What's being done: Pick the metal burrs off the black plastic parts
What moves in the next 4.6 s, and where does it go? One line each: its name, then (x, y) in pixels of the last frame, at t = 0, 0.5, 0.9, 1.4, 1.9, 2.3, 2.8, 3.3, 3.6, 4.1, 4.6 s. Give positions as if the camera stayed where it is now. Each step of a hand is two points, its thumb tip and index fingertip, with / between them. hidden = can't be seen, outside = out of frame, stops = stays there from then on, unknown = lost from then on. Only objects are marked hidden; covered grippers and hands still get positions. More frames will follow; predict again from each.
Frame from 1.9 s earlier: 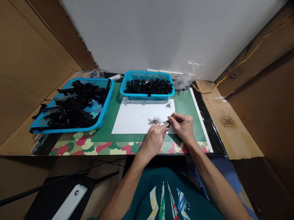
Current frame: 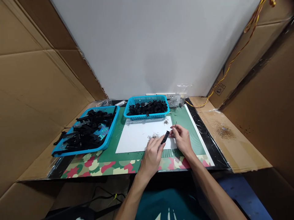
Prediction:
thin metal pick tool: (175, 126) (170, 130) (171, 134) (175, 138) (171, 139) (170, 137) (169, 136) (175, 132) (177, 129) (172, 132) (177, 128)
left hand: (164, 143)/(167, 134) (163, 143)/(166, 135) (164, 144)/(166, 138) (165, 146)/(168, 139) (164, 149)/(167, 139) (163, 148)/(167, 139) (163, 146)/(167, 138) (164, 146)/(167, 139) (164, 147)/(167, 140) (163, 148)/(167, 139) (163, 145)/(166, 136)
right hand: (173, 127)/(170, 129) (169, 131)/(168, 134) (172, 132)/(170, 136) (177, 139)/(174, 140) (173, 140)/(170, 139) (172, 138)/(170, 140) (171, 136)/(168, 140) (177, 133)/(174, 134) (174, 131)/(175, 131) (170, 133)/(170, 134) (173, 128)/(175, 131)

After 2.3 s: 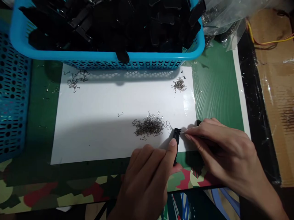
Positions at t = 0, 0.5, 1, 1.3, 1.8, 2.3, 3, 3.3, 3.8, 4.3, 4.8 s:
thin metal pick tool: (186, 133) (185, 132) (210, 133) (222, 126) (199, 129) (220, 121) (187, 127) (186, 131) (196, 136) (190, 133) (194, 135)
right hand: (192, 138)/(184, 141) (190, 136)/(182, 143) (217, 138)/(208, 136) (208, 128)/(212, 130) (191, 130)/(193, 133) (209, 122)/(208, 124) (191, 144)/(172, 130) (191, 150)/(170, 134) (200, 152)/(181, 131) (192, 150)/(177, 134) (197, 151)/(178, 132)

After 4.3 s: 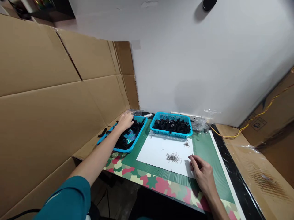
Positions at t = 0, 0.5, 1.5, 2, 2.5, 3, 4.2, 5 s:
black plastic clip part: hidden hidden (166, 136) (185, 157) (184, 156) (183, 167) (182, 165) (189, 171)
thin metal pick tool: (192, 155) (193, 156) (202, 146) (202, 148) (202, 155) (199, 164) (192, 170) (199, 170)
left hand: (135, 121)/(133, 120) (132, 126)/(131, 126) (167, 139)/(169, 137) (184, 160)/(186, 156) (184, 162)/(182, 155) (187, 168)/(188, 166) (187, 167)/(187, 174) (193, 178)/(194, 172)
right hand: (190, 157)/(188, 159) (192, 157)/(189, 159) (198, 148)/(198, 149) (199, 148)/(199, 150) (198, 156)/(200, 157) (195, 166)/(197, 167) (189, 169)/(188, 171) (197, 168)/(198, 174)

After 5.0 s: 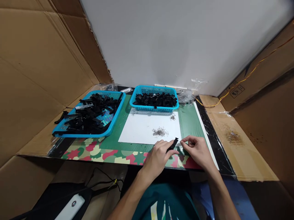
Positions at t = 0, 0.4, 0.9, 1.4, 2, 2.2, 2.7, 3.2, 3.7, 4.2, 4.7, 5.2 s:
thin metal pick tool: (182, 142) (182, 141) (182, 141) (181, 139) (181, 140) (180, 140) (181, 140) (181, 139) (181, 140) (180, 136) (184, 133) (183, 134)
right hand: (181, 141)/(181, 145) (179, 141)/(180, 145) (178, 140)/(183, 147) (178, 140)/(181, 146) (179, 141)/(177, 142) (178, 140)/(177, 142) (178, 141)/(178, 142) (179, 139)/(179, 142) (178, 139)/(179, 145) (183, 138)/(177, 137) (181, 134)/(181, 136) (180, 135)/(180, 138)

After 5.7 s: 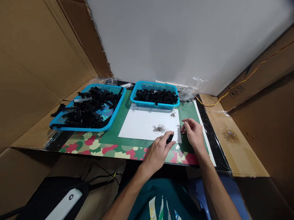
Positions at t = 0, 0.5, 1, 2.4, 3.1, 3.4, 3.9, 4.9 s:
black plastic clip part: (170, 139) (159, 128) (157, 127) (164, 132) (169, 137) (170, 135) stops
thin metal pick tool: (187, 120) (170, 122) (171, 126) (168, 140) (173, 146) (173, 139) (173, 140) (175, 152)
left hand: (174, 141)/(175, 135) (160, 133)/(164, 133) (158, 131)/(161, 134) (169, 140)/(166, 143) (173, 146)/(169, 148) (169, 140)/(170, 145) (169, 138)/(168, 144) (170, 144)/(169, 130)
right hand: (184, 121)/(181, 122) (170, 122)/(170, 124) (169, 127)/(168, 129) (167, 140)/(164, 141) (172, 143)/(168, 147) (174, 139)/(171, 142) (174, 140)/(170, 142) (174, 144)/(167, 144)

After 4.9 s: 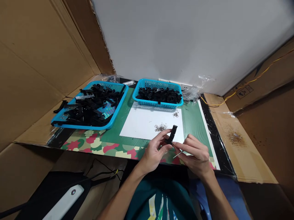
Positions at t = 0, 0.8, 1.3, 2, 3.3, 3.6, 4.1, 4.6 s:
black plastic clip part: (172, 135) (175, 137) (175, 136) (179, 139) (176, 145) stops
thin metal pick tool: (178, 155) (177, 155) (177, 155) (181, 152) (184, 131) (182, 133) stops
left hand: (173, 145)/(172, 131) (173, 145)/(176, 133) (173, 146)/(176, 134) (172, 141)/(179, 138) (175, 147)/(178, 144) (174, 147)/(178, 145) stops
right hand: (177, 146)/(170, 145) (177, 147)/(171, 148) (176, 147)/(171, 147) (185, 143)/(177, 144) (180, 134)/(179, 137) (178, 135)/(176, 139) (178, 136)/(176, 139) (179, 138)/(176, 138)

